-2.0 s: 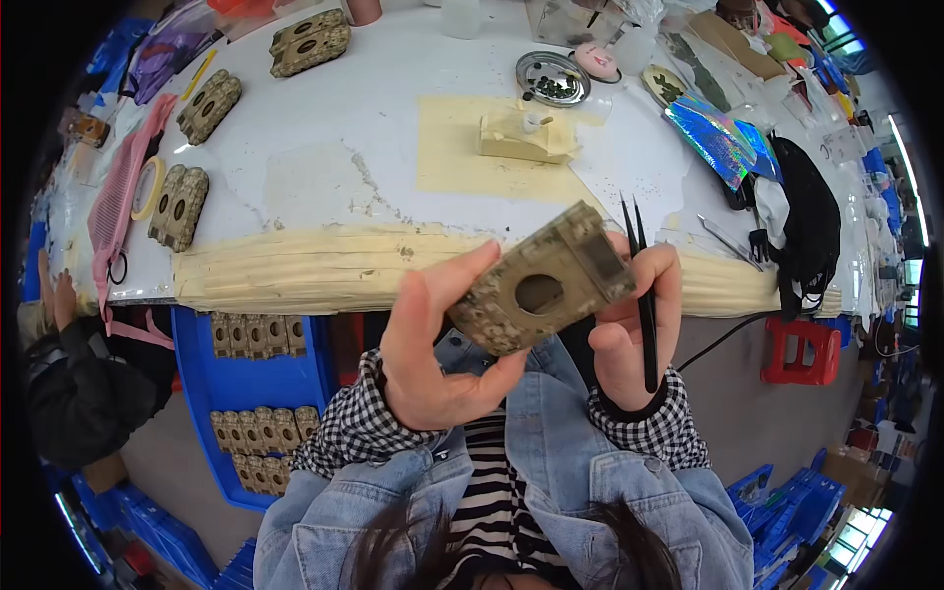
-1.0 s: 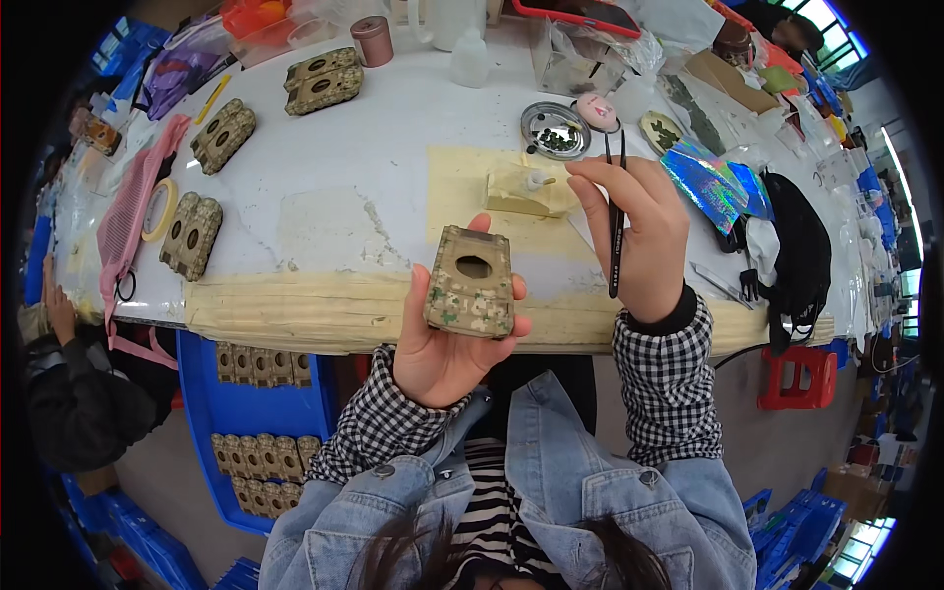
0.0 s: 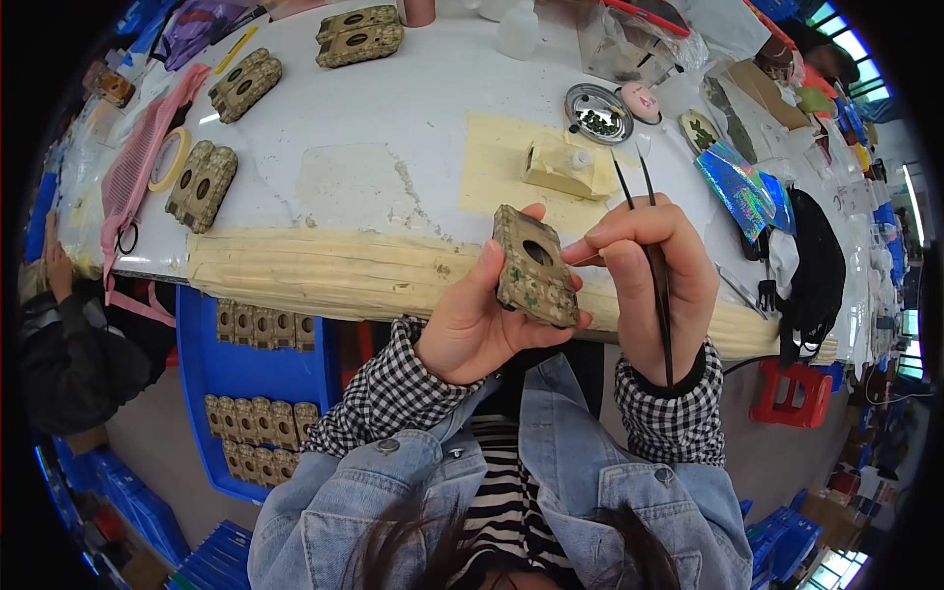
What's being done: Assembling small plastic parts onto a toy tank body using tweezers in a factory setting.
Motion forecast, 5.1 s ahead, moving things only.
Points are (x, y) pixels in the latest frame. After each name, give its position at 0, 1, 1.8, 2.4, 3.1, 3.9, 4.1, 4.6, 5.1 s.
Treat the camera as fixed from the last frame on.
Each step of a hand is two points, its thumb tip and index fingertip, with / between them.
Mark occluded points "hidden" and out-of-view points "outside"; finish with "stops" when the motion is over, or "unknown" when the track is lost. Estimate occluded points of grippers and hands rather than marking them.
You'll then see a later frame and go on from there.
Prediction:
camouflage toy tank body: (534, 267) (538, 268) (527, 254) (515, 229) (520, 231) stops
black tweezers: (656, 273) (644, 272) (692, 238) (685, 234) (628, 256) (623, 254) (623, 254) (624, 242) (623, 242)
thin glue applicator stick: (580, 263) hidden (624, 178) (627, 181) (562, 223) (559, 220) stops
left hand: (477, 237)/(538, 210) (484, 233)/(540, 209) (464, 231)/(522, 196) (462, 215)/(513, 179) (465, 212)/(517, 179) unknown
right hand: (601, 243)/(602, 240) (590, 243)/(593, 245) (652, 173)/(657, 179) (632, 183)/(643, 176) (575, 215)/(580, 214) (568, 213)/(575, 214) (569, 213)/(575, 213) (578, 199)/(572, 205) (576, 199)/(570, 204)

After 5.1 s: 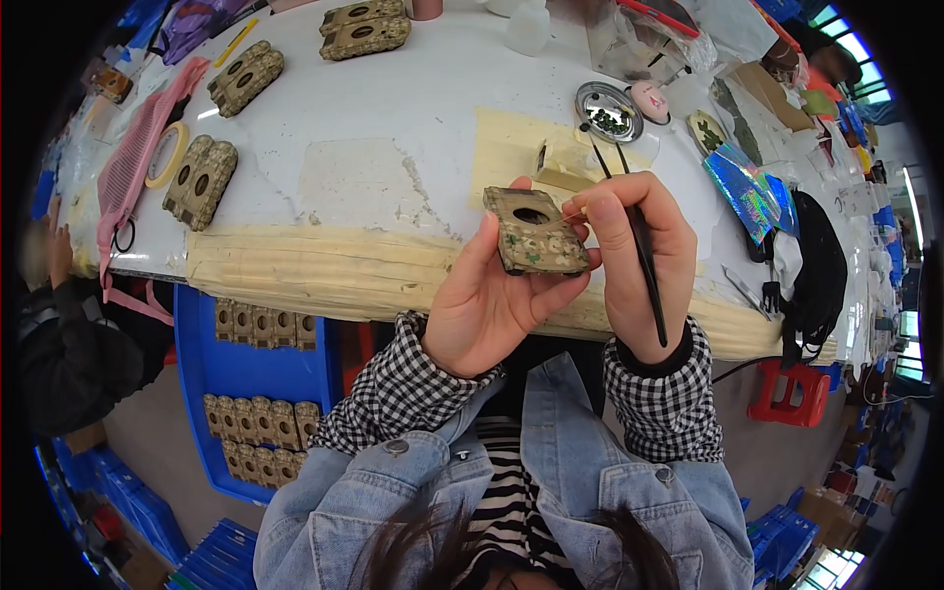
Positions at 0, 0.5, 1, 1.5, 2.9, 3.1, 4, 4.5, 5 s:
camouflage toy tank body: (535, 232) (531, 232) (565, 308) (635, 306) hidden hidden (642, 314) (626, 312) (626, 317)
black tweezers: (640, 245) (677, 204) (746, 285) (739, 290) (733, 276) (733, 275) (743, 284) (740, 292) (740, 298)
thin glue applicator stick: (574, 218) (623, 154) (605, 148) stops
left hand: (479, 212)/(531, 180) (472, 215)/(532, 183) (531, 293)/(598, 249) (629, 297)/(643, 259) unknown
right hand: (594, 200)/(587, 205) (647, 149)/(657, 153) (747, 256)/(744, 216) (719, 281)/(705, 271) (708, 261)/(697, 265) (708, 261)/(697, 265) (732, 271)/(713, 268) (734, 281)/(709, 269) (729, 288)/(707, 271)

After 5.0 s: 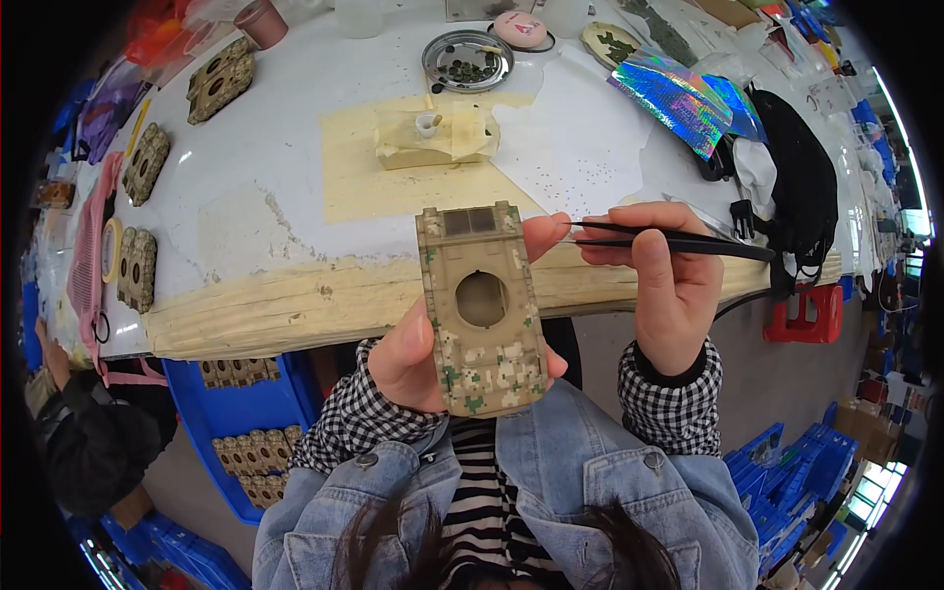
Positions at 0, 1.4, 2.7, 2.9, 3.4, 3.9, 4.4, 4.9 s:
camouflage toy tank body: (481, 310) hidden (483, 308) (493, 278) (386, 274) (320, 286) (289, 285) (262, 311)
black tweezers: (671, 239) (666, 219) (679, 212) (687, 229) (697, 236) (694, 239) (687, 243) (667, 263)
right hand: (649, 230)/(619, 213) (652, 215)/(618, 230) (675, 200)/(633, 209) (685, 213)/(637, 215) (694, 221)/(657, 216) (687, 227)/(654, 216) (679, 230)/(647, 218) (638, 255)/(621, 234)

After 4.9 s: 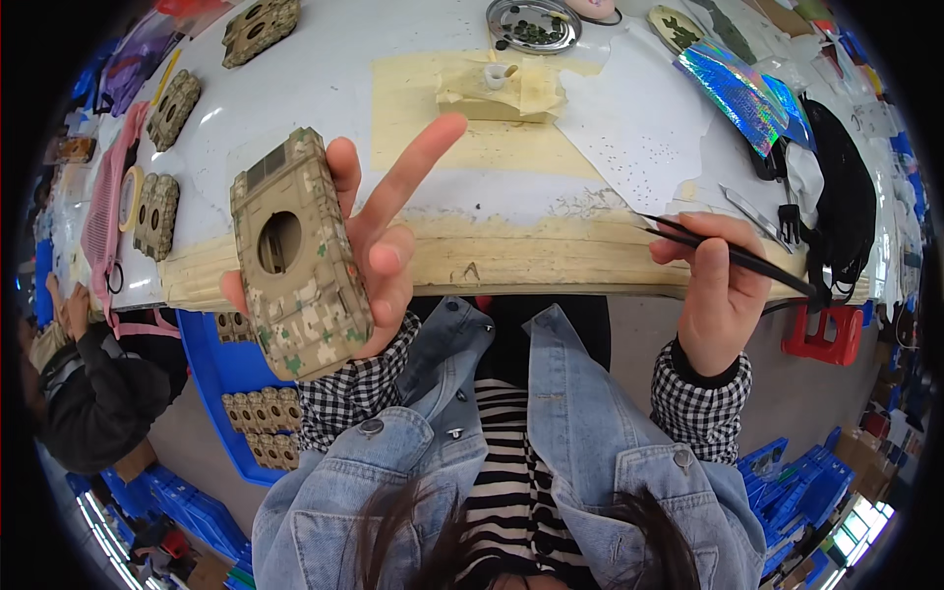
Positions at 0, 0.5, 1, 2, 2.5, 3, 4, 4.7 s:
camouflage toy tank body: (297, 254) (294, 239) (290, 243) (259, 244) (216, 258) (212, 269) (295, 244) (270, 263)
black tweezers: (729, 254) (524, 357) (519, 358) (688, 263) (718, 257) (721, 259) (733, 270) (731, 268)
left hand: (217, 287)/(346, 117) (224, 270)/(304, 137) (237, 285)/(312, 144) (221, 275)/(291, 156) (179, 276)/(223, 188) (175, 292)/(215, 202) (247, 298)/(326, 152) (228, 320)/(297, 164)
right hand: (703, 241)/(685, 217) (491, 330)/(488, 298) (489, 326)/(485, 297) (667, 249)/(650, 221) (706, 242)/(687, 214) (708, 246)/(692, 217) (705, 249)/(700, 228) (705, 249)/(702, 226)

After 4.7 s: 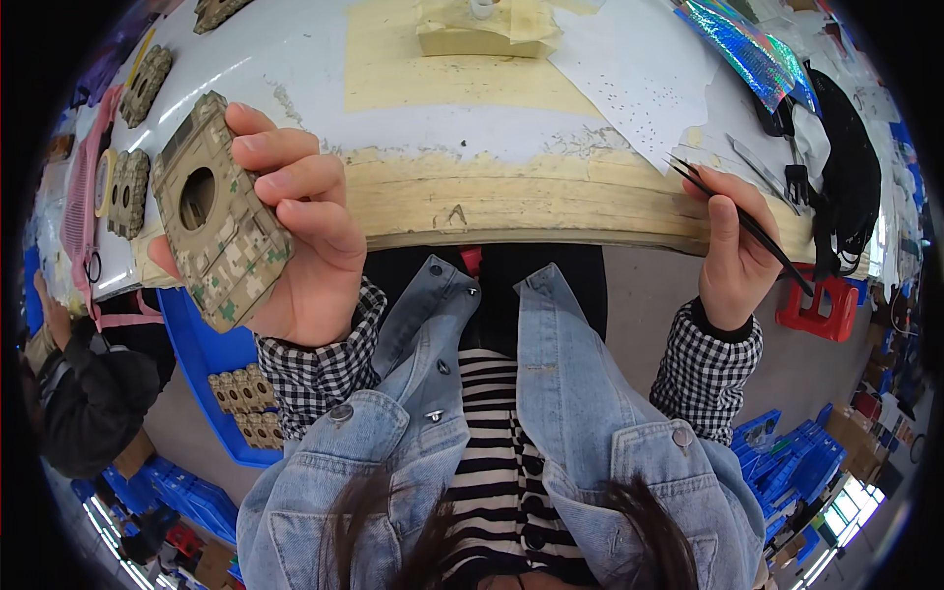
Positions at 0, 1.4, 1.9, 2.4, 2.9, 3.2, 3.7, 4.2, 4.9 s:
camouflage toy tank body: (218, 211) (569, 169) (569, 173) (569, 176) (567, 180) (564, 178) (571, 205) (570, 220) (562, 213)
black tweezers: (742, 220) (707, 237) (718, 234) (708, 243) (717, 248) (723, 248) (777, 173) (755, 152) (756, 153)
left hand: (173, 281)/(251, 101) (471, 97)/(599, 111) unknown
right hand: (714, 198)/(709, 173) (666, 208)/(678, 176) (675, 207)/(686, 171) (668, 209)/(679, 168) (668, 215)/(685, 168) (666, 214)/(688, 172) (778, 160)/(720, 153) (753, 139)/(696, 140) unknown

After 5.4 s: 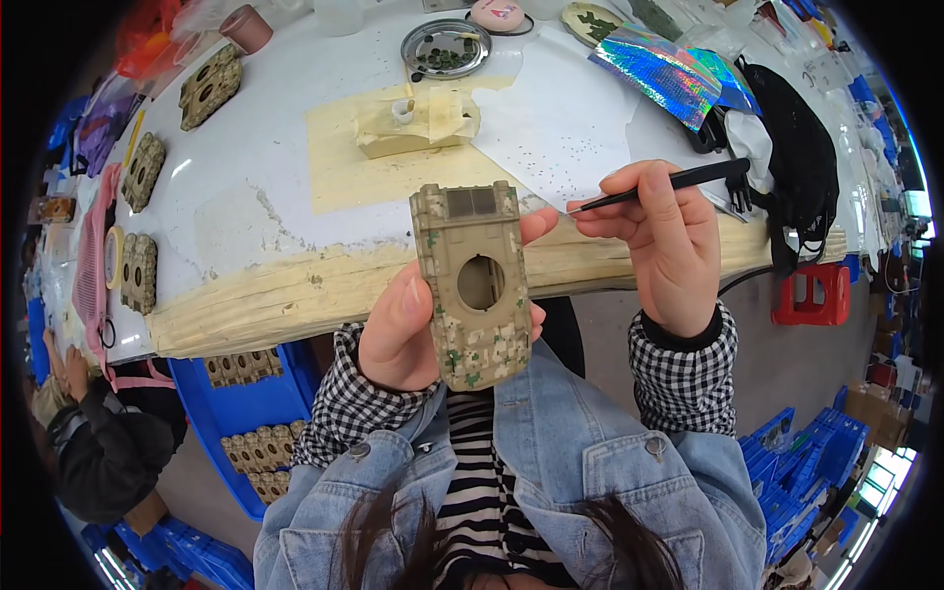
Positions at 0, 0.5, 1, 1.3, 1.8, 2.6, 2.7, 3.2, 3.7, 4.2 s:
camouflage toy tank body: (474, 285) (477, 240) (477, 241) (476, 241) hidden hidden hidden (477, 243) hidden hidden
black tweezers: (661, 186) (667, 259) (639, 254) (636, 256) (639, 262) stops
left hand: (386, 268)/(503, 199) (400, 229)/(501, 192) stops
right hand: (658, 168)/(606, 185) (637, 250)/(583, 241) (592, 251)/(546, 242) (585, 250)/(541, 241) (581, 256)/(545, 244) (575, 263)/(544, 245) (575, 263)/(543, 245) (585, 258)/(544, 242) (580, 259)/(543, 247) (576, 260)/(541, 248)

